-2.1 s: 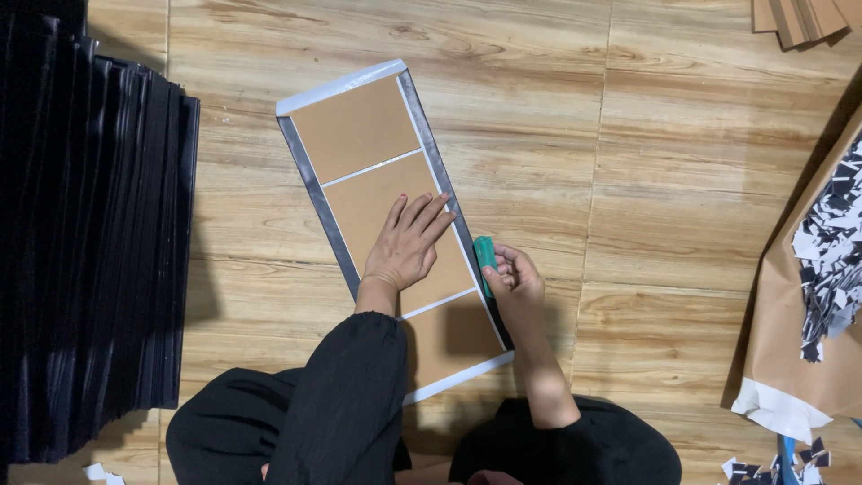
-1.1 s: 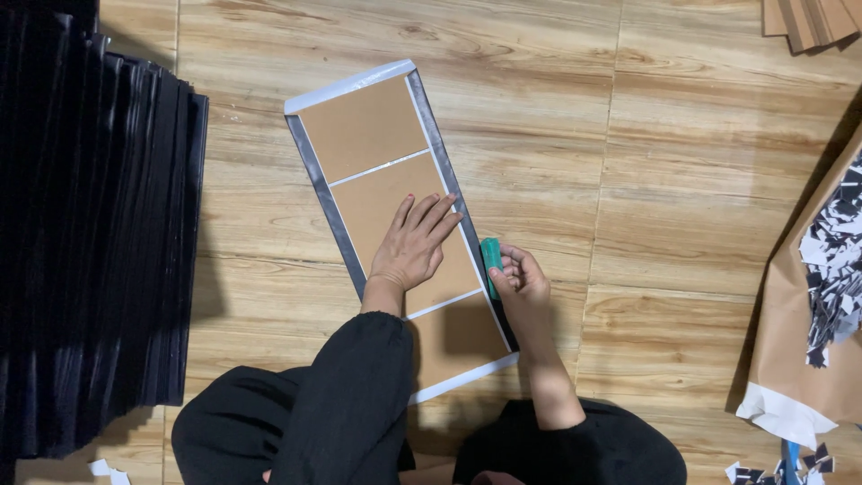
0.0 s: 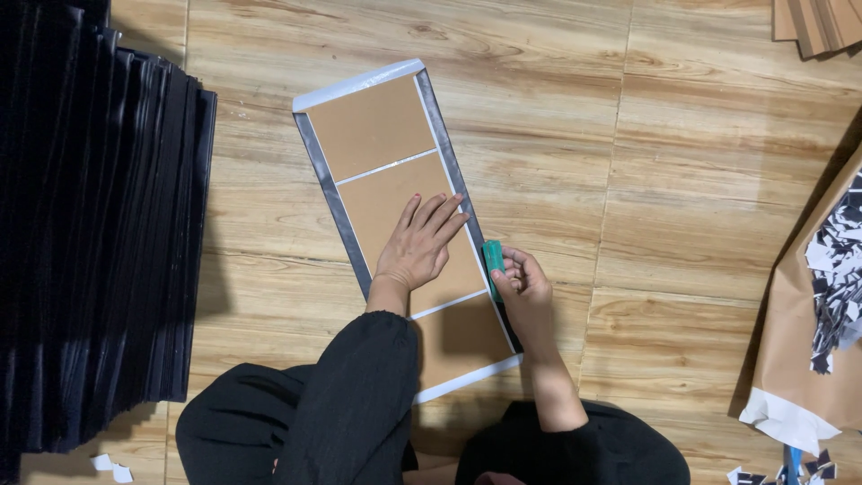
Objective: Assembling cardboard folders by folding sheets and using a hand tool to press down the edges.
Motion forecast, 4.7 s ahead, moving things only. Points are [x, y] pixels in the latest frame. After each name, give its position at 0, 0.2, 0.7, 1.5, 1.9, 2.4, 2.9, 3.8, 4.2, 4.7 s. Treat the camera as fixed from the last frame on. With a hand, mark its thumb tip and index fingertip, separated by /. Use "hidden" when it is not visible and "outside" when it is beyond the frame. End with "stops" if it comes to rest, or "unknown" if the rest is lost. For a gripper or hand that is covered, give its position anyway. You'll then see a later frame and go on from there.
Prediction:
green hand tool: [494, 268] [494, 269] [505, 260] [424, 123] [431, 76] [432, 127] [491, 105] [494, 326] [518, 319] [508, 345]
right hand: [492, 272]/[502, 251] [492, 273]/[502, 251] [503, 263]/[513, 247] [428, 137]/[430, 119] [434, 82]/[439, 62] [434, 138]/[438, 115] [482, 125]/[490, 105] [494, 335]/[494, 319] [507, 328]/[517, 311] [514, 348]/[509, 334]

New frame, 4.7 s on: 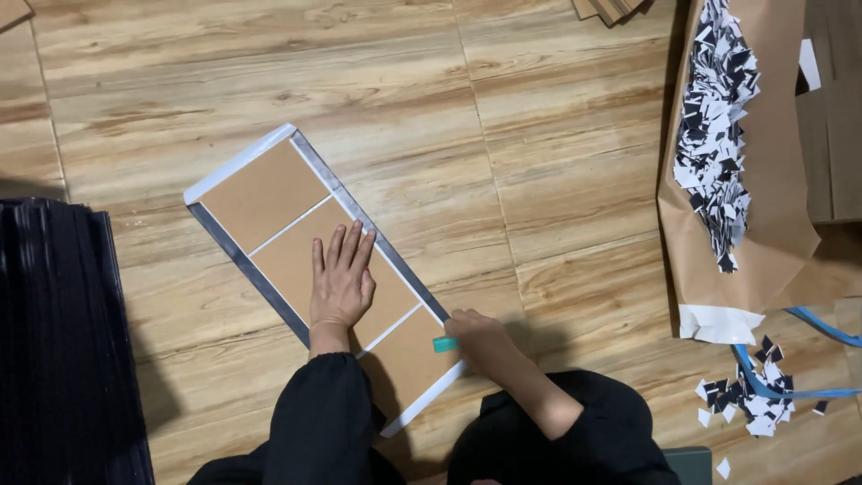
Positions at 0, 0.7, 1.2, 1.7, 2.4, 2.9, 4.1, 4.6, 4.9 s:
brown cardboard folder with black edges: [330, 278] [330, 278] [330, 278] [332, 285] [333, 284] [325, 273] [341, 335] [329, 330] [329, 330]
green hand tool: [453, 344] [541, 235] [541, 235] [541, 235] [541, 235] [541, 235] [541, 235] [523, 221] [398, 200]
left hand: [367, 272]/[374, 232] [366, 272]/[372, 232] [366, 273]/[374, 233] [365, 273]/[372, 233] [367, 271]/[374, 231] [346, 254]/[326, 223] [466, 350]/[477, 273] [473, 331]/[466, 268] [464, 330]/[456, 274]
right hand: [463, 346]/[453, 334] [488, 271]/[492, 254] [438, 316]/[451, 319] [430, 315]/[441, 302] [428, 325]/[435, 310] [458, 307]/[470, 286] [482, 323]/[474, 289] [524, 235]/[526, 219] [400, 218]/[396, 187]

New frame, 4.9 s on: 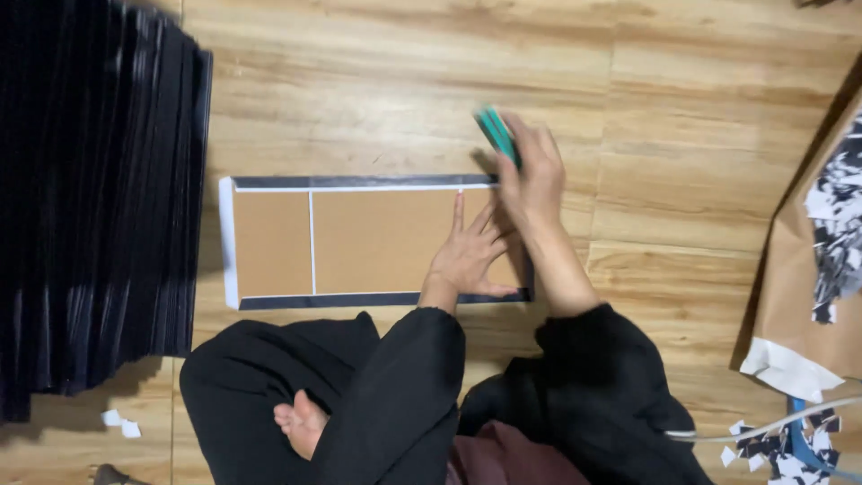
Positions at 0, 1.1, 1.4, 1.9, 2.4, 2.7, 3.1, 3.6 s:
green hand tool: [498, 136] [539, 200] [541, 186] [532, 191] [526, 300] [543, 252] [517, 240] [524, 281]
left hand: [511, 294]/[523, 235] [508, 288]/[522, 228] [509, 287]/[522, 229] [510, 289]/[520, 233] [516, 304]/[517, 218] [513, 301]/[510, 209] stops
right hand: [494, 156]/[504, 120] [539, 215]/[541, 193] [540, 204]/[543, 182] [531, 210]/[536, 193] [531, 315]/[531, 296] [535, 269]/[541, 252] [523, 246]/[522, 229] [533, 294]/[531, 287]

